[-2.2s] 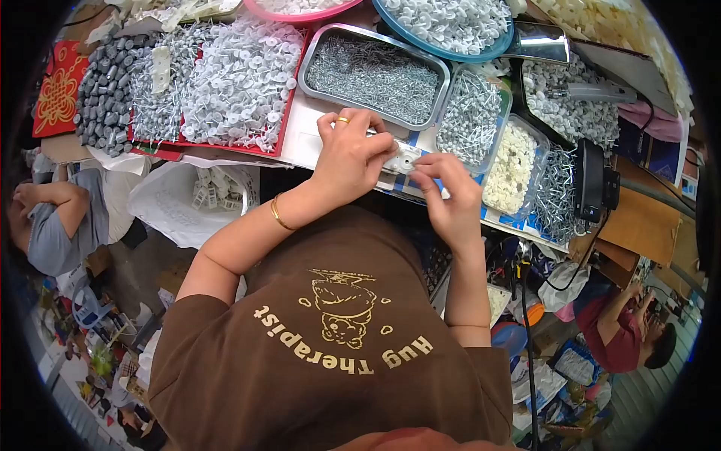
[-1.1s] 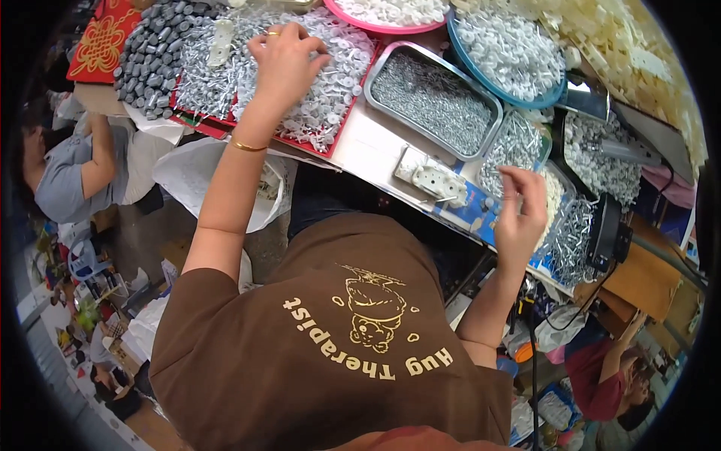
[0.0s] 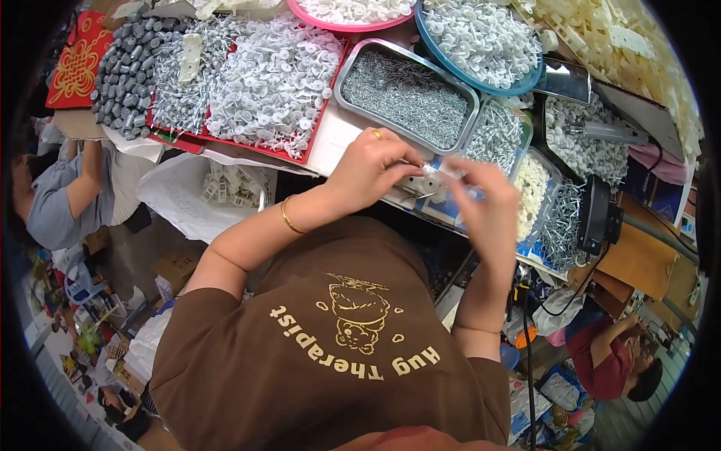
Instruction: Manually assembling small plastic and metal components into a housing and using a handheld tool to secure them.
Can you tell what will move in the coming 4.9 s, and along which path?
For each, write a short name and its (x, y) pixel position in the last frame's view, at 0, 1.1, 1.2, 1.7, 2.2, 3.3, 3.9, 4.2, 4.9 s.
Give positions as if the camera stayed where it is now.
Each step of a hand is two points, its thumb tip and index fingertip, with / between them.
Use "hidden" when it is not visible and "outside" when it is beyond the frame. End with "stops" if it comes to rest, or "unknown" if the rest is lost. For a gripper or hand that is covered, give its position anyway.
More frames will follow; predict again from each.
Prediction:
left hand: (416, 171)/(417, 165) (417, 178)/(415, 176) (418, 178)/(417, 174) (349, 4)/outside (395, 123)/(403, 119) (417, 181)/(413, 168) outside (284, 6)/(284, 5) (402, 148)/(404, 139)
right hand: (447, 177)/(452, 163) (496, 121)/(498, 122) (496, 125)/(497, 125) (505, 145)/(506, 141) (439, 129)/(438, 130) (429, 103)/(434, 101) (442, 120)/(441, 107) (466, 134)/(466, 127) (433, 148)/(446, 137)

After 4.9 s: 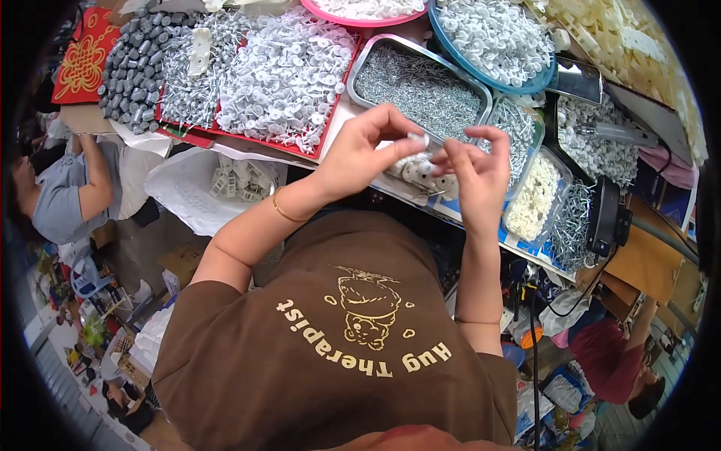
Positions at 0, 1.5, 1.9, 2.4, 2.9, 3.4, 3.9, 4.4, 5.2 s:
white plastic housing cover: hidden hidden hidden hidden hidden hidden hidden (567, 108) (536, 195)
left hand: (414, 143)/(417, 134) (213, 49)/(207, 45) (187, 56)/(183, 47) (308, 99)/(316, 86) (405, 173)/(409, 168) (408, 188)/(408, 185) (220, 46)/(207, 32) (174, 55)/(170, 51) (161, 63)/(159, 50)
right hand: (446, 144)/(459, 133) (585, 148)/(589, 149) (573, 129)/(579, 128) (585, 134)/(577, 126) (442, 199)/(447, 194) (434, 180)/(438, 173) (562, 47)/(575, 51) (576, 113)/(574, 88) (561, 167)/(549, 143)

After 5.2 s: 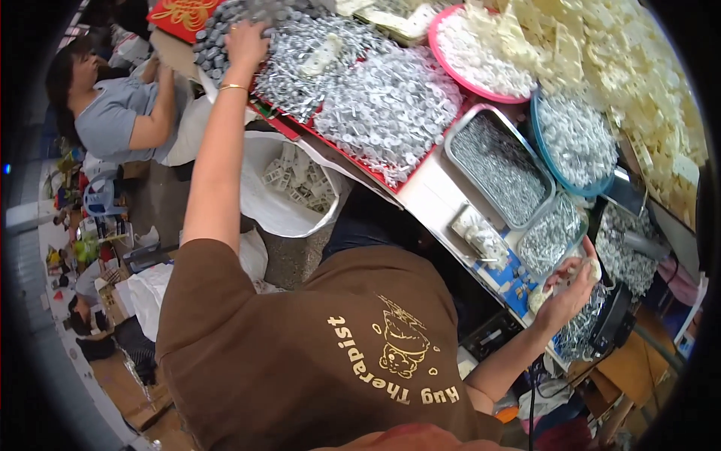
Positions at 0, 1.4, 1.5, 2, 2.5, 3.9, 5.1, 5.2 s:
white plastic housing cover: (563, 282) (537, 276) (556, 282) (546, 280) (502, 246) (489, 241) stops
left hand: (263, 38)/(265, 26) (491, 262)/(505, 245) (493, 262)/(503, 245) (489, 262)/(495, 242) (464, 234)/(466, 226) (468, 248)/(481, 224) (460, 236)/(483, 226) (461, 235)/(485, 225)
right hand: (592, 263)/(587, 240) (524, 258)/(527, 255) (539, 259)/(537, 257) (560, 287)/(554, 266) (494, 252)/(513, 237) (491, 262)/(505, 241) (465, 271)/(484, 260) (456, 272)/(478, 260)

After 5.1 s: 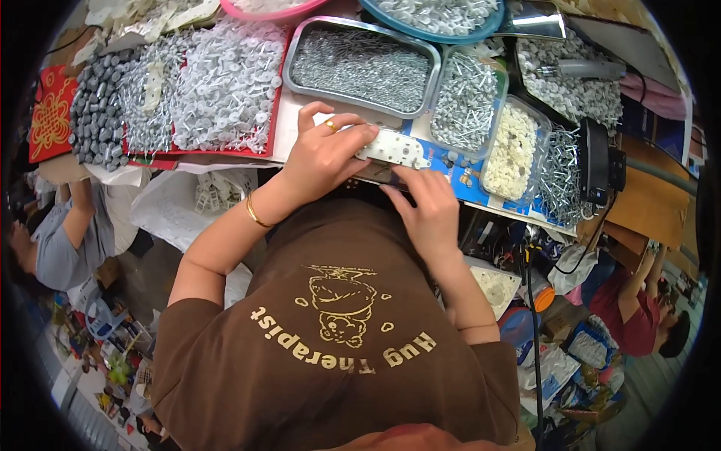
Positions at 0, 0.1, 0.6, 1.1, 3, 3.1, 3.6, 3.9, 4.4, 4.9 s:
white plastic housing base: (390, 152) (390, 150) (388, 152) (388, 151) (390, 150) (390, 150) (390, 150) (390, 150) (390, 150) (405, 154)
white plastic housing cover: (391, 147) (392, 145) (390, 147) (389, 145) (391, 145) (391, 145) (391, 145) (391, 145) (391, 145) (407, 150)
left hand: (362, 159)/(375, 135) (362, 158)/(376, 134) (379, 161)/(365, 135) (361, 160)/(370, 132) (357, 129)/(349, 127) (354, 116)/(346, 113) (354, 79)/(344, 77) (353, 126)/(344, 124) (353, 151)/(349, 151) (385, 170)/(395, 164)
right hand: (389, 191)/(400, 170) (380, 196)/(393, 172) (384, 183)/(395, 179) (513, 145)/(519, 145) (418, 121)/(416, 115) (415, 124)/(414, 120) (415, 104)/(419, 99) (412, 96)/(418, 92) (406, 91)/(412, 89) (426, 104)/(429, 100)

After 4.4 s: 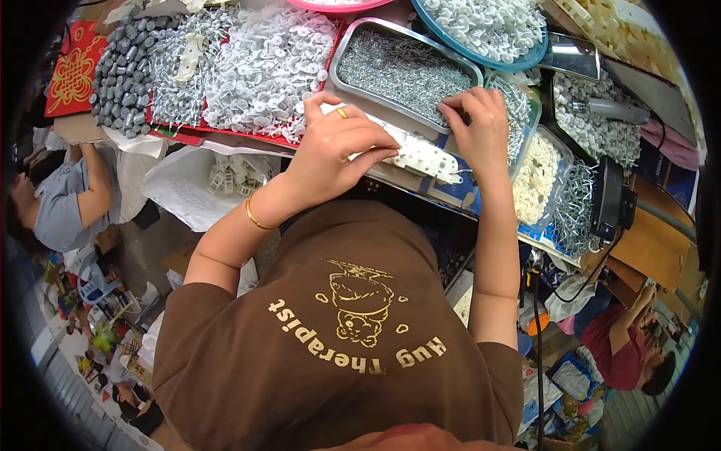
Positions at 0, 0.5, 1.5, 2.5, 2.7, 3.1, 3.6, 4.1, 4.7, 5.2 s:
white plastic housing base: (426, 161) (438, 167) (425, 162) hidden hidden (446, 172) (424, 162) (398, 157) (413, 159) (425, 161)
white plastic housing cover: (427, 157) (440, 164) (427, 157) hidden hidden (447, 170) (425, 158) (399, 154) (414, 155) (426, 156)
gray electric screwdriver: (615, 110) (615, 110) (618, 114) (576, 217) (566, 214) (578, 221) (551, 175) (487, 150) (483, 160) (549, 204)
left hand: (391, 158)/(388, 157) (417, 181)/(428, 176) (394, 80)/(383, 82) (444, 193)/(444, 186) (446, 186)/(451, 176) (443, 182)/(453, 158) (412, 170)/(413, 139) (412, 173)/(403, 143) (409, 169)/(408, 144) (403, 168)/(409, 143)
right hand: (445, 106)/(452, 105) (466, 123)/(469, 120) (598, 101)/(623, 118) (553, 195)/(528, 162) (524, 184)/(514, 166) (547, 176)/(522, 158) (512, 167)/(494, 144) (402, 156)/(419, 130) (393, 165)/(420, 146) (504, 171)/(493, 152)

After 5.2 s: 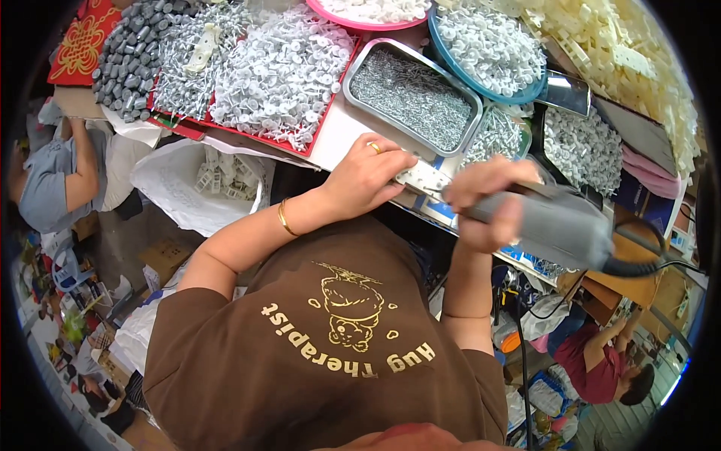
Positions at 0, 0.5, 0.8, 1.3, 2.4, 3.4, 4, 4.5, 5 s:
white plastic housing base: (422, 180) (270, 164) hidden hidden hidden hidden hidden hidden hidden
white plastic housing cover: (424, 176) (272, 159) hidden hidden hidden hidden hidden hidden hidden
gray electric screwdriver: (543, 224) (623, 177) (601, 158) stops
white plastic housing base: (204, 48) (204, 48) (204, 48) (188, 44) (420, 168) (427, 182) (427, 180) (430, 186) (420, 179)
left hand: (403, 185)/(412, 163) (241, 155)/(258, 130) (186, 75)/(182, 70) (184, 52)/(175, 41) (395, 186)/(405, 170) (416, 191)/(424, 173) (414, 188)/(424, 171) (420, 195)/(429, 175) (267, 51)/(260, 51)
right hand: (505, 195)/(494, 178) (623, 168)/(620, 175) (589, 172)/(589, 172) (554, 204)/(563, 204) (558, 227)/(561, 230) (529, 198)/(519, 200) (431, 204)/(441, 205) (505, 160)/(512, 163) (460, 180)/(460, 175)

